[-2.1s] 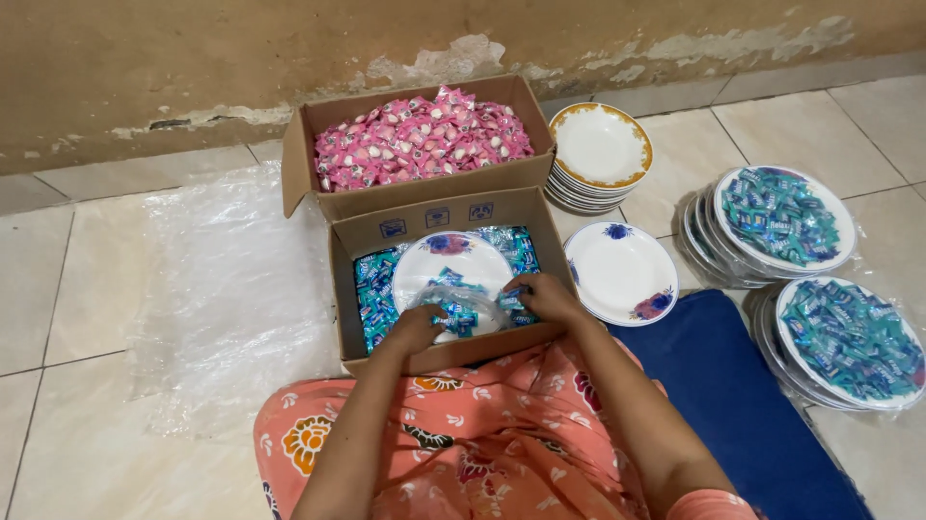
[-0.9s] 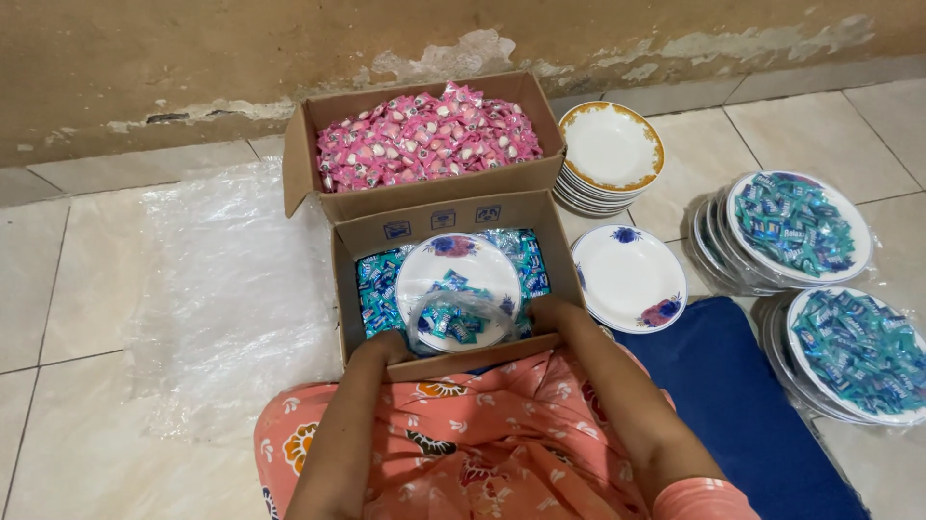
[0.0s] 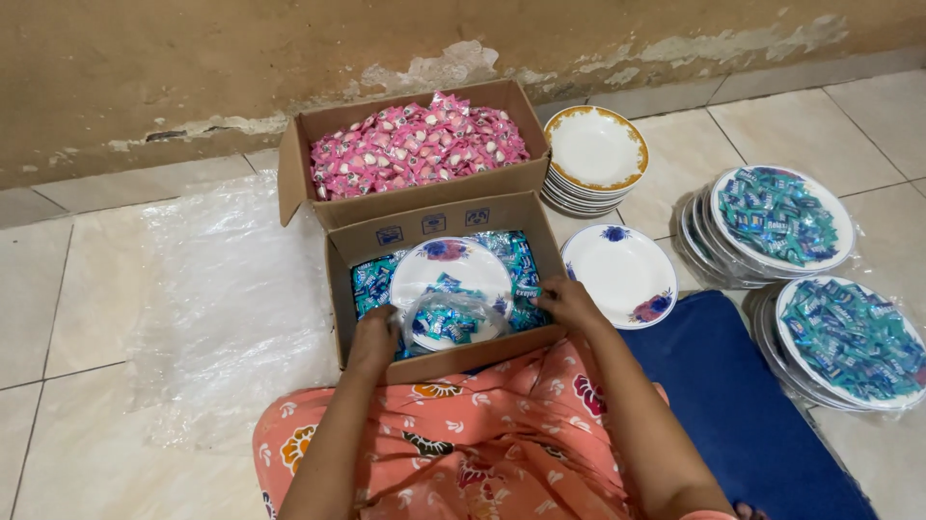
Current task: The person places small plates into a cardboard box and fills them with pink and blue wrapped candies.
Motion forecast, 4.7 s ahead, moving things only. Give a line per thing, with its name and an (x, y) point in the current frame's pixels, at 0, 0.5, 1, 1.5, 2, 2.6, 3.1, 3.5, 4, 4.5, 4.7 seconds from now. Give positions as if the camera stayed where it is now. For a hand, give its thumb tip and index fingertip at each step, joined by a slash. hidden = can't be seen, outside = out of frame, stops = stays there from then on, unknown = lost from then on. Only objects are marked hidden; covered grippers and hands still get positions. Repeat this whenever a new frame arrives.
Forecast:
handful of blue wrapped candies: (531, 299) (486, 314) hidden hidden hidden hidden hidden hidden hidden hidden hidden
handful of blue wrapped candies: hidden hidden hidden hidden hidden hidden hidden hidden (386, 326) (435, 310) (460, 316)
left hand: (394, 325)/(397, 313) (446, 329)/(452, 314) (410, 324)/(412, 320) (409, 325)/(409, 324) (406, 327)/(409, 323) (389, 343)/(385, 299) (386, 354)/(386, 341) (382, 341)/(383, 338) (386, 329)/(388, 320) (432, 319)/(436, 307) (431, 319)/(433, 299)
right hand: (532, 300)/(533, 289) (498, 322)/(494, 317) (460, 341)/(452, 342) (453, 333)/(448, 322) (445, 332)/(439, 325) (518, 312)/(517, 276) (528, 314)/(528, 312) (528, 311)/(528, 310) (524, 291)/(517, 283) stops

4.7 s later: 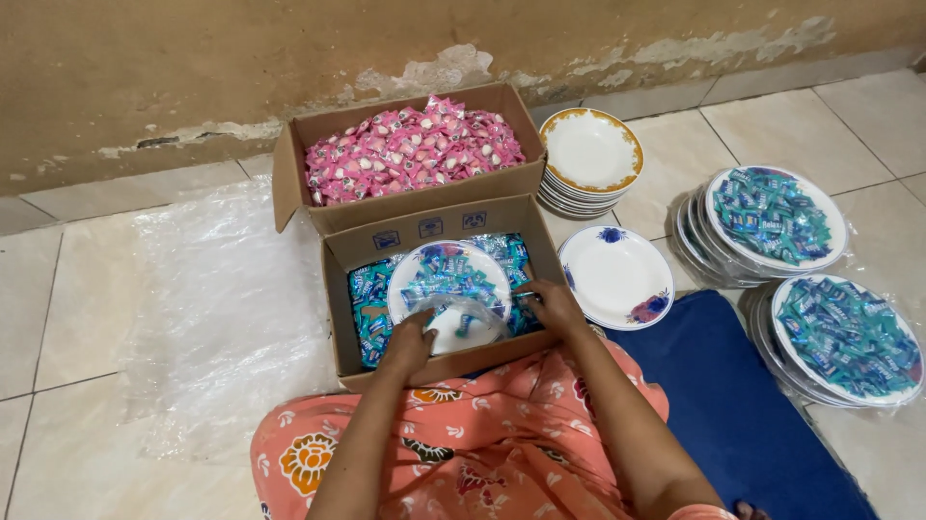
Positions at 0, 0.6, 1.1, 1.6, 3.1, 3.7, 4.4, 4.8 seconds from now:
handful of blue wrapped candies: (521, 302) (468, 318) hidden hidden hidden hidden hidden hidden
left hand: (432, 331)/(434, 310) (427, 332)/(433, 314) (406, 356)/(396, 351) (391, 352)/(389, 353) (423, 329)/(417, 304) (392, 352)/(387, 349) (385, 350)/(386, 354) (384, 331)/(380, 324)
right hand: (522, 299)/(512, 291) (475, 305)/(460, 296) (512, 335)/(510, 305) (521, 315)/(521, 314) (511, 304)/(503, 296) (486, 289)/(473, 287) (529, 329)/(528, 326) (527, 299)/(519, 291)

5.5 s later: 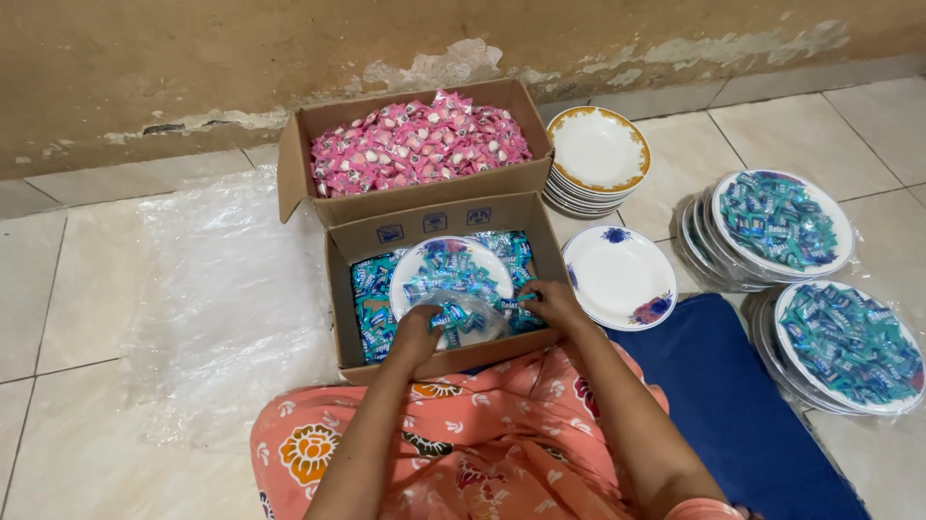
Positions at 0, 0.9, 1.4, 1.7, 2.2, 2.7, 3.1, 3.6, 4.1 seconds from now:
left hand: (439, 328)/(442, 311) (397, 345)/(393, 315) (391, 358)/(400, 356) (387, 343)/(398, 341) (416, 315)/(425, 310) (428, 317)/(445, 309) (399, 303)/(405, 297) (392, 343)/(389, 337) (400, 356)/(399, 351)
right hand: (515, 303)/(515, 295) (516, 304)/(514, 283) (527, 318)/(525, 319) (525, 293)/(516, 286) (517, 303)/(514, 292) (511, 310)/(512, 299) (481, 294)/(477, 282) (525, 333)/(518, 329) (529, 301)/(527, 303)

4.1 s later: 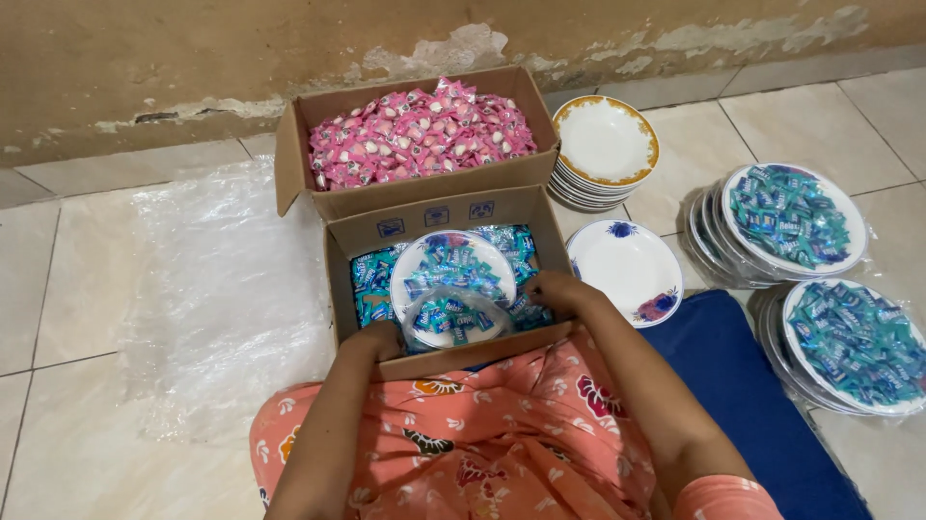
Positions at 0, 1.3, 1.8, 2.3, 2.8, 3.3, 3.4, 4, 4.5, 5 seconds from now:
left hand: (399, 356)/(398, 351) (406, 332)/(408, 323) (407, 332)/(411, 324) (408, 332)/(413, 324) (408, 331)/(413, 325) (407, 333)/(411, 324) (406, 332)/(410, 322) (379, 324)/(372, 302) (389, 365)/(390, 354) (381, 336)/(380, 340)
right hand: (531, 301)/(529, 302) (450, 344)/(439, 333) (446, 329)/(440, 307) (443, 332)/(433, 306) (444, 334)/(436, 320) (440, 334)/(434, 320) (451, 317)/(444, 318) (519, 295)/(517, 282) (521, 327)/(523, 312) (519, 312)/(519, 308)

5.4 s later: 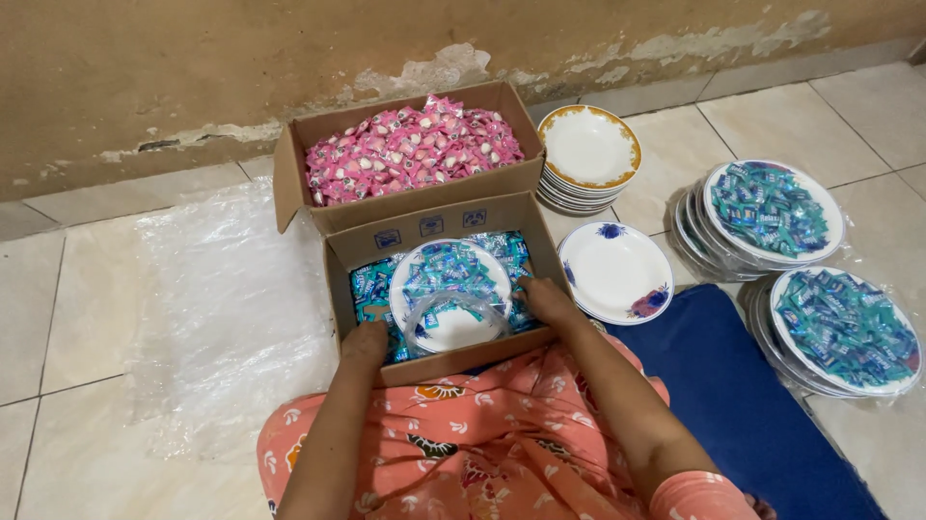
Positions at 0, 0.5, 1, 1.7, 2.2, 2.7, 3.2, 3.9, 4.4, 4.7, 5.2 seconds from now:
handful of blue wrapped candies: (518, 293) (512, 303) (468, 314) hidden hidden hidden hidden hidden hidden hidden hidden
handful of blue wrapped candies: hidden hidden hidden hidden hidden (512, 289) (512, 285) (478, 307) hidden hidden hidden
left hand: (377, 335)/(380, 338) (428, 325)/(426, 317) (427, 327)/(429, 315) (422, 364)/(403, 341) (404, 369)/(393, 350) (392, 361)/(387, 356) (371, 336)/(373, 338) (438, 348)/(445, 351) (448, 356)/(449, 348) (460, 333)/(452, 321) (413, 367)/(400, 364)
right hand: (515, 294)/(514, 289) (506, 296)/(515, 293) (473, 311)/(472, 304) (519, 324)/(515, 308) (515, 324)/(521, 321) (507, 295)/(506, 283) (512, 288)/(510, 278) (479, 312)/(473, 301) (487, 292)/(478, 281) (510, 320)/(508, 301) (519, 337)/(513, 332)

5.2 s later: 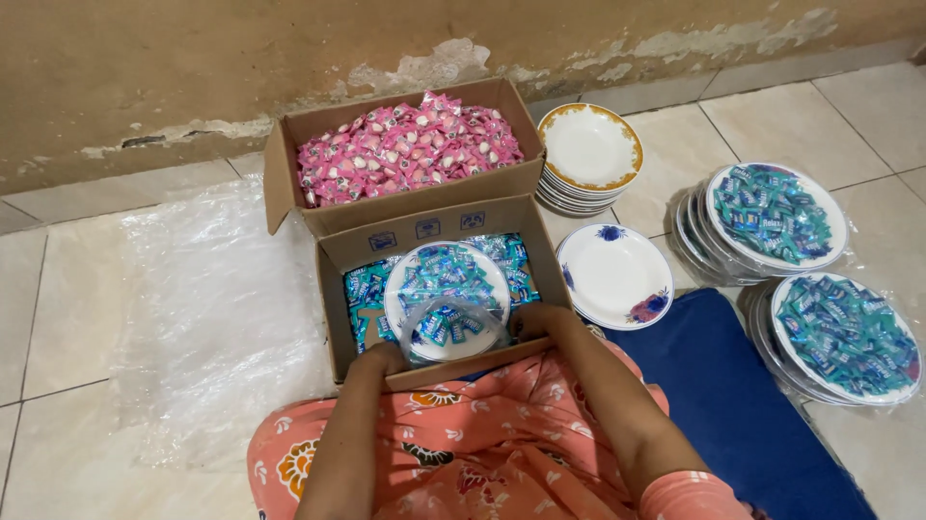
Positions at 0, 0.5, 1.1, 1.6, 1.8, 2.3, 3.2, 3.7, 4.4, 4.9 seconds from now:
handful of blue wrapped candies: hidden hidden hidden (480, 319) (443, 316) hidden hidden hidden hidden hidden
handful of blue wrapped candies: hidden hidden hidden hidden hidden hidden hidden (524, 284) (520, 286) (464, 312)
left hand: (410, 372)/(396, 368) (386, 352)/(385, 354) (421, 330)/(425, 324) (433, 337)/(434, 321) (424, 334)/(430, 327) (386, 339)/(377, 315) (381, 337)/(382, 342) (369, 344)/(383, 326) (411, 331)/(417, 312) (408, 331)/(413, 312)
right hand: (519, 342)/(513, 335) (523, 335)/(522, 330) (527, 323)/(528, 321) (482, 328)/(475, 324) (450, 323)/(443, 316) (516, 303)/(515, 289) (523, 307)/(513, 307) (522, 290)/(517, 271) (522, 285)/(519, 273) (467, 323)/(457, 309)

